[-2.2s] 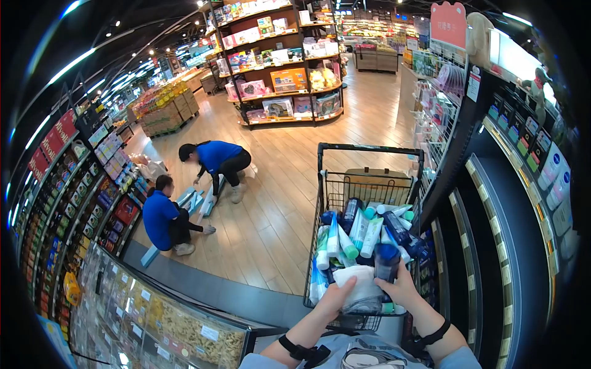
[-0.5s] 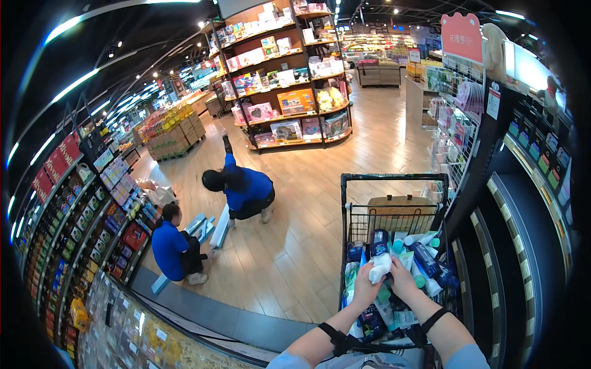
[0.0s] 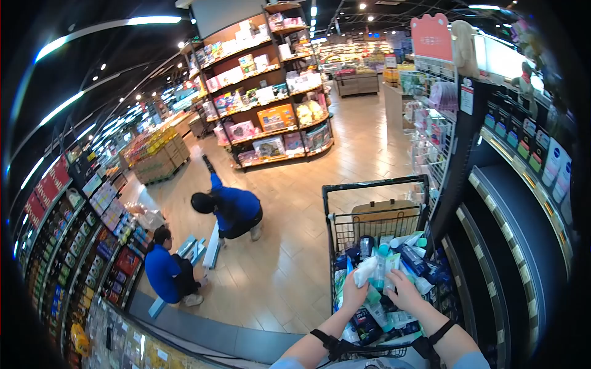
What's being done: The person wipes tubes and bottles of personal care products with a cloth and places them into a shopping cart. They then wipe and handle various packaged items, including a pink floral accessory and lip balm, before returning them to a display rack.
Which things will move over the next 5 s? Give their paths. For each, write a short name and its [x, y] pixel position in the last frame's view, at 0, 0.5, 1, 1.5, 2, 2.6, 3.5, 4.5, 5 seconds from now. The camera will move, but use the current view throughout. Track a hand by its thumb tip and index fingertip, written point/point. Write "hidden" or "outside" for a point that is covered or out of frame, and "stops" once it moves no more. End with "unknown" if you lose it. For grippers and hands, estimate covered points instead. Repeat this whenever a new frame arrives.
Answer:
white cloth: [366, 270] [381, 278] [492, 329] hidden hidden hidden [449, 353] [402, 299] [404, 294]
dark blue shampoo bottle: hidden hidden hidden hidden hidden hidden hidden [404, 330] [416, 326]
left hand: [367, 282]/[361, 271] [396, 284]/[394, 276] [489, 332]/[499, 322] unknown
right hand: [389, 292]/[389, 276] [444, 325]/[446, 315] outside/[503, 368] unknown

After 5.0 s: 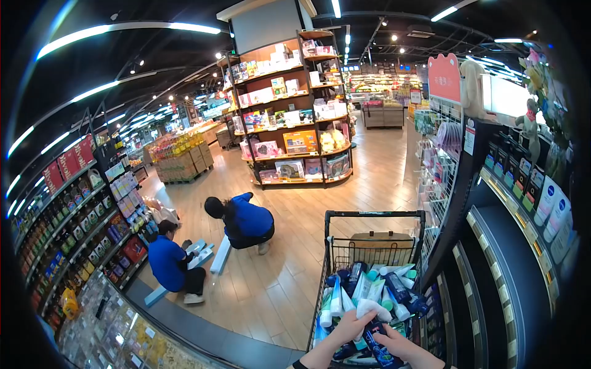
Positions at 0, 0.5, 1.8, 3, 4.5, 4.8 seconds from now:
white cloth: [373, 310] [378, 310] [397, 320] [365, 322] [375, 329] [371, 329]
dark blue shampoo bottle: [381, 343] [398, 337] [414, 301] [406, 312] stops
left hand: [373, 312]/[375, 313] [379, 315]/[379, 315] [402, 334]/[402, 312] [364, 318]/[365, 316] [370, 325]/[376, 325] [363, 322]/[371, 323]
right hand: [375, 334]/[373, 327] [396, 327]/[389, 326] [420, 298]/[409, 297] [395, 321]/[404, 304] [390, 327]/[398, 314] [386, 329]/[392, 316]

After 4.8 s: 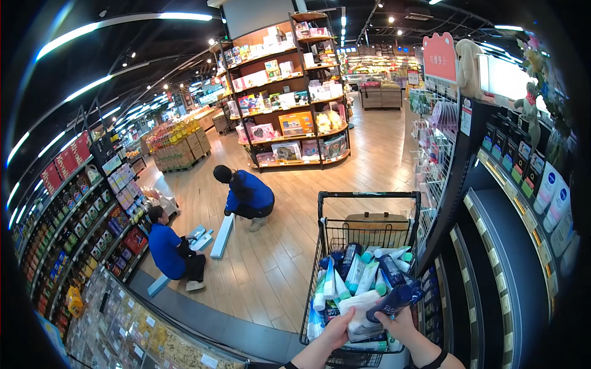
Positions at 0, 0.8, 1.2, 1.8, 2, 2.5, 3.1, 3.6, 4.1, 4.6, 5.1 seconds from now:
white cloth: [362, 315] [380, 299] [367, 291] [365, 323] [370, 334] [351, 303] [385, 309] [369, 328] [359, 328] [331, 325] [319, 326]
dark blue shampoo bottle: [395, 302] [387, 329] [380, 327] [396, 296] [386, 299] [390, 313] [397, 299] [393, 300] [391, 295] [384, 283] [364, 261]
left hand: [353, 306]/[363, 308] [385, 316]/[391, 299] [367, 296]/[366, 295] [357, 306]/[364, 312] [362, 311]/[375, 315] [343, 301]/[350, 301] [379, 326]/[391, 303] [358, 315]/[367, 317] [348, 317]/[357, 319] [321, 318]/[328, 318] [307, 322]/[314, 321]
right hand: [375, 316]/[382, 302] [399, 294]/[377, 297] [375, 322]/[374, 317] [406, 294]/[394, 290] [381, 311]/[388, 291] [391, 302]/[386, 302] [400, 296]/[391, 295] [393, 304]/[399, 291] [381, 306]/[388, 293] [379, 289]/[383, 285] [368, 278]/[365, 265]

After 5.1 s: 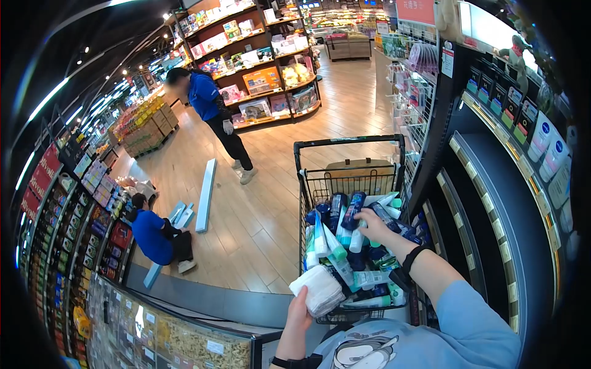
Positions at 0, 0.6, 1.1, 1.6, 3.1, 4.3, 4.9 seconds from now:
white cloth: [318, 290] [317, 271] [325, 271] [325, 259] [296, 197] [314, 137] [314, 119]
dark blue shampoo bottle: [353, 211] [385, 216] stops
left hand: [305, 287]/[312, 284] [316, 275]/[307, 268] [326, 279]/[316, 266] [326, 269]/[317, 256] [300, 204]/[294, 206] [315, 142]/[307, 138] [313, 122]/[310, 118]
right hand: [361, 230]/[356, 216] [400, 264]/[401, 251] [396, 286]/[403, 268] [399, 272]/[404, 251] [360, 199]/[361, 184] [361, 138]/[363, 130] [354, 124]/[358, 118]

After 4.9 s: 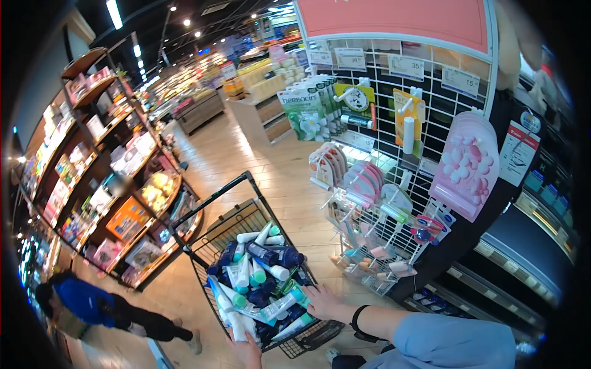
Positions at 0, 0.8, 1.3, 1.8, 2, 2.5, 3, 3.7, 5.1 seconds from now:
white cloth: [242, 327] [255, 289] [319, 264] [292, 270] [286, 273] [287, 275] [325, 278] [335, 258] [253, 250]
pink floral package: [464, 169] [464, 169] [462, 171] [465, 174] [466, 175] [469, 178] [464, 183] [365, 239] [349, 260]
left hand: [246, 335]/[235, 329] [260, 299]/[252, 295] [310, 270]/[306, 265] [284, 276]/[284, 269] [277, 279]/[276, 271] [277, 281]/[275, 272] [314, 268]/[321, 252] [334, 251]/[355, 238] [257, 265]/[263, 255]
right hand: [309, 305]/[306, 286] [389, 276]/[388, 259] [459, 221]/[487, 198] [456, 212]/[491, 192] [460, 213]/[483, 195] [478, 211]/[485, 193] [478, 224]/[485, 194] [354, 283]/[378, 241] [352, 293]/[372, 241]

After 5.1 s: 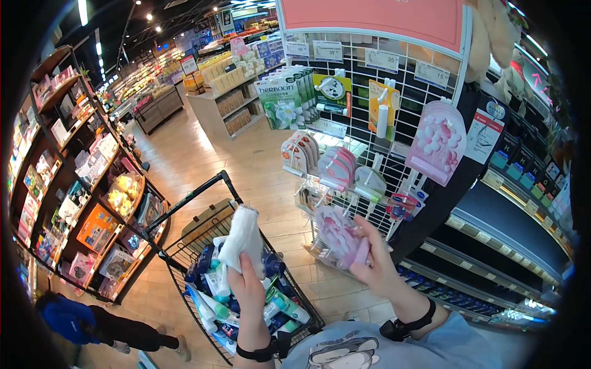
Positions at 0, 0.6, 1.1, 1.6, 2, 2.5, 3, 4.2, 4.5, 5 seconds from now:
white cloth: [242, 240] [323, 253] [258, 246] [279, 250] [317, 263] [290, 264] [264, 295] [256, 282] [233, 265] [264, 288]
pink floral package: [341, 237] [359, 254] [331, 253] [327, 255] [337, 270] [325, 273] [277, 272] [282, 287] [296, 282] [281, 309]
left hand: [249, 254]/[252, 245] [322, 279]/[329, 255] [263, 257]/[261, 247] [273, 261]/[271, 250] [319, 288]/[328, 268] [286, 276]/[286, 265] [250, 270]/[263, 259] [262, 283]/[267, 276] [226, 275]/[230, 264] [266, 307]/[270, 292]
right hand: [349, 267]/[359, 218] [355, 234]/[318, 247] [356, 232]/[320, 242] [346, 249]/[321, 259] [325, 286]/[343, 231] [325, 296]/[339, 242] [285, 301]/[298, 255] [296, 298]/[302, 290] [305, 290]/[308, 289] [277, 303]/[284, 293]

